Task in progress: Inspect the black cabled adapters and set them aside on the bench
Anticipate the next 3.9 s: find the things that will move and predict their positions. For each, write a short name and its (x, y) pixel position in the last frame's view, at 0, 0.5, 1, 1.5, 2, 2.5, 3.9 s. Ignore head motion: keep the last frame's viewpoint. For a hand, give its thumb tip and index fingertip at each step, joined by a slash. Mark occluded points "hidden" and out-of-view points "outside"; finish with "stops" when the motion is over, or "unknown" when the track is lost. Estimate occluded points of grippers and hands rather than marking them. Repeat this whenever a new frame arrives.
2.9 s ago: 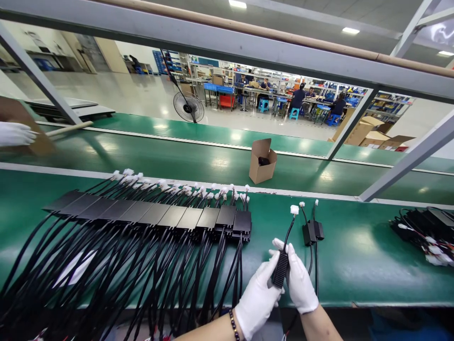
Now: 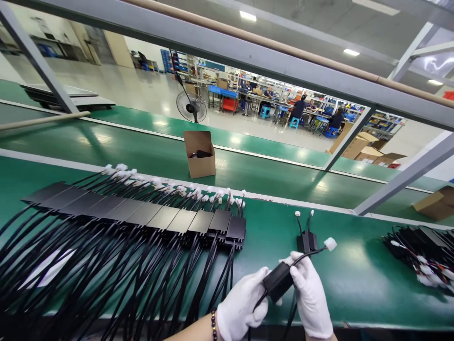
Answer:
black cabled adapter with white connector: (278, 281) (277, 283) (279, 286) (276, 305) (277, 310) (283, 304) (264, 275)
left hand: (269, 266)/(285, 276) (269, 266)/(283, 285) (272, 273)/(279, 280) (277, 289)/(268, 312) (275, 294)/(267, 312) (276, 293)/(274, 309) (268, 292)/(273, 273)
right hand: (292, 266)/(293, 255) (289, 265)/(292, 264) (293, 271)/(294, 267) (275, 306)/(267, 292) (276, 317)/(273, 291) (289, 305)/(290, 289) (253, 301)/(273, 268)

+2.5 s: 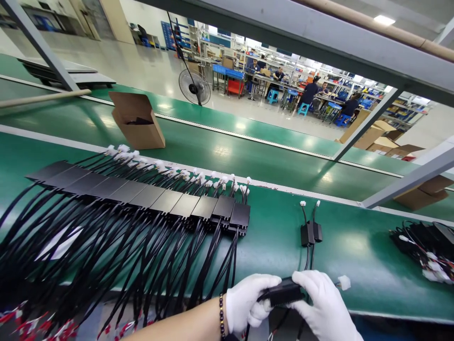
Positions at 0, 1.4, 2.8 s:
black cabled adapter with white connector: (285, 293) (268, 264) (259, 287)
left hand: (279, 282)/(276, 297) (271, 281)/(277, 263) unknown
right hand: (292, 294)/(293, 279) (256, 288)/(277, 258) (256, 297)/(265, 273)

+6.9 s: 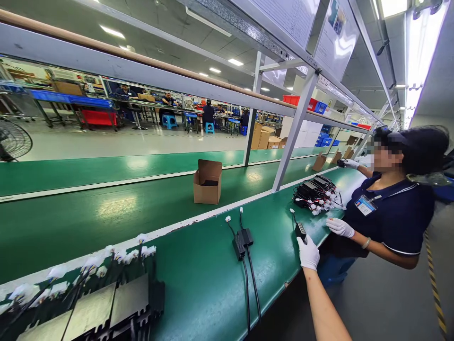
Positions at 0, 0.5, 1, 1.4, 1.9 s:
black cabled adapter with white connector: (301, 230) (299, 233) (297, 232) (289, 235) (290, 238)
right hand: (300, 238)/(305, 235) (300, 239)/(303, 234) (295, 237)/(299, 236) (283, 239)/(293, 247) (285, 240)/(293, 251)

